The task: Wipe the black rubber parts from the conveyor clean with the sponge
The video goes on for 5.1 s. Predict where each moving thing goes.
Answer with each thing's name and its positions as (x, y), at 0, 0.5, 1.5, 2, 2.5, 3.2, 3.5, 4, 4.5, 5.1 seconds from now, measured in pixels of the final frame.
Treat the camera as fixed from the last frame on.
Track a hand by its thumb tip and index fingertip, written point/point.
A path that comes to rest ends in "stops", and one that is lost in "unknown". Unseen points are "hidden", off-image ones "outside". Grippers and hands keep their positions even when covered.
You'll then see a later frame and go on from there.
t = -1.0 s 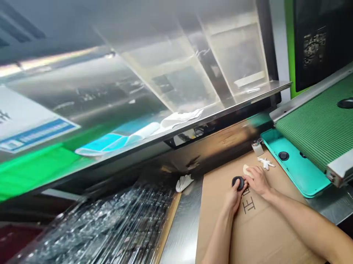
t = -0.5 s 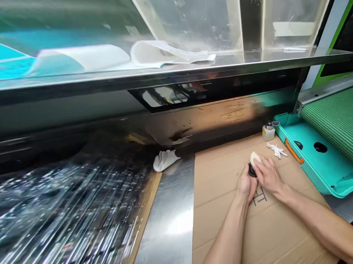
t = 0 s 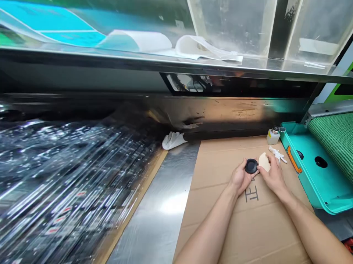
beige half-round sponge: (264, 162) (259, 173) (262, 164) (278, 182) stops
small white cloth: (277, 155) (277, 155) (277, 155) (273, 153) (277, 134) (278, 129) (280, 125) (263, 157) (254, 163) (252, 158)
left hand: (246, 158)/(255, 160) (249, 160)/(257, 161) (246, 161)/(255, 161) (239, 158)/(250, 158) (254, 163)/(262, 163) (247, 159)/(254, 157) (247, 159)/(254, 156) (244, 156)/(253, 155) (247, 160)/(255, 158) (249, 162)/(256, 161)
right hand: (260, 166)/(265, 155) (256, 170)/(252, 167) (258, 166)/(258, 161) (273, 158)/(273, 150) (281, 139)/(280, 136) (279, 131)/(277, 129) (278, 128)/(277, 128) (262, 158)/(260, 158) (256, 167)/(254, 165) (255, 163)/(254, 164)

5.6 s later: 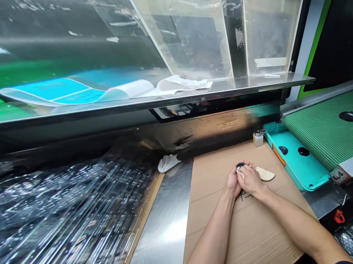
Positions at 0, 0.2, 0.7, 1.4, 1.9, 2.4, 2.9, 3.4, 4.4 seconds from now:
beige half-round sponge: (265, 175) (265, 175) (265, 175) (265, 175) (265, 175) (265, 175) (265, 175) (265, 175) (242, 163)
small white cloth: (240, 174) (243, 169) (250, 162) (245, 167) (235, 169) (233, 182) (235, 170) (257, 158) (265, 162)
right hand: (239, 173)/(238, 172) (242, 173)/(241, 171) (247, 166)/(246, 166) (245, 170)/(243, 168) (244, 168)/(244, 167) (239, 172)/(239, 171) (241, 171)/(240, 171) (258, 158)/(259, 157) (240, 172)/(237, 169)

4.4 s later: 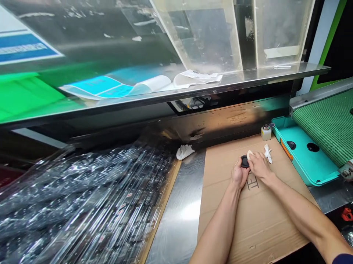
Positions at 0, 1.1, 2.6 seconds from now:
beige half-round sponge: (250, 155) (246, 162) (257, 157)
right hand: (247, 164)/(245, 161) (248, 162)/(244, 156) (259, 156)/(258, 152)

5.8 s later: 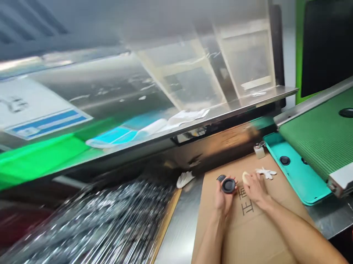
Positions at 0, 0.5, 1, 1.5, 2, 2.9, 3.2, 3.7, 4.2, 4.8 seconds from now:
black round rubber part: (228, 186) (235, 182) (234, 184) (234, 182) (236, 191) (237, 187) (234, 187) (235, 184) (224, 189) (234, 188)
beige half-round sponge: (245, 177) (228, 189) (239, 176) (232, 189) (232, 186) (242, 177) (240, 181) (232, 196) (242, 194) (242, 194)
small white cloth: (266, 173) (266, 173) (266, 173) (266, 173) (266, 173) (266, 173) (266, 173) (266, 173) (266, 173) (232, 184)
left hand: (224, 177)/(231, 176) (230, 181)/(236, 178) (229, 180)/(234, 178) (232, 181)/(238, 177) (234, 183)/(239, 178) (230, 184)/(237, 179) (227, 184)/(233, 179) (232, 183)/(238, 178) (219, 185)/(223, 180) (231, 184)/(236, 179)
right hand: (245, 184)/(244, 177) (234, 189)/(233, 181) (242, 180)/(243, 169) (236, 185)/(235, 184) (237, 182)/(239, 176) (244, 177)/(246, 172) (244, 179)/(244, 173) (235, 190)/(234, 184) (247, 177)/(250, 178) (233, 189)/(232, 190)

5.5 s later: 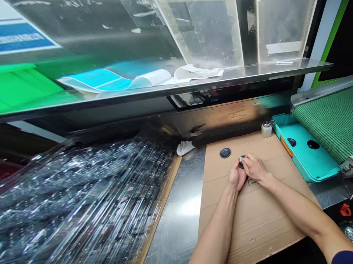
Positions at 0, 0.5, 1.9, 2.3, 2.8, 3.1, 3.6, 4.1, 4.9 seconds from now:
black round rubber part: (242, 162) (242, 161) (248, 171) (237, 165) (245, 165) (245, 164) (243, 164) (235, 159) (238, 159)
beige half-round sponge: (252, 168) (252, 168) (252, 168) (252, 168) (252, 168) (252, 168) (252, 168) (252, 168) (255, 156)
small white cloth: (241, 159) (251, 149) (248, 163) (253, 154) (247, 161) (247, 164) (245, 169) (258, 162) (275, 152)
left hand: (239, 158)/(245, 154) (236, 158)/(242, 154) (244, 159)/(253, 172) (234, 159)/(245, 161) (242, 159)/(249, 158) (239, 159)/(246, 155) (238, 159)/(245, 156) (228, 155)/(235, 152) (247, 161)/(232, 150)
right hand: (244, 160)/(242, 161) (255, 151)/(252, 151) (250, 165)/(252, 169) (253, 154)/(256, 162) (246, 162)/(244, 164) (248, 165)/(248, 167) (245, 172)/(245, 173) (257, 157)/(256, 150) (254, 158)/(255, 151)

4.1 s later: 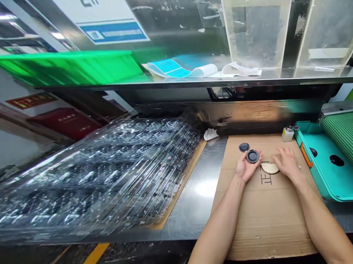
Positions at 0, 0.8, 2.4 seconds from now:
black round rubber part: (253, 156) (257, 157) (238, 176)
beige half-round sponge: (270, 168) (273, 158) (274, 156)
small white cloth: (274, 165) (293, 159) (293, 159)
left hand: (248, 151)/(255, 150) (265, 160)/(254, 147) unknown

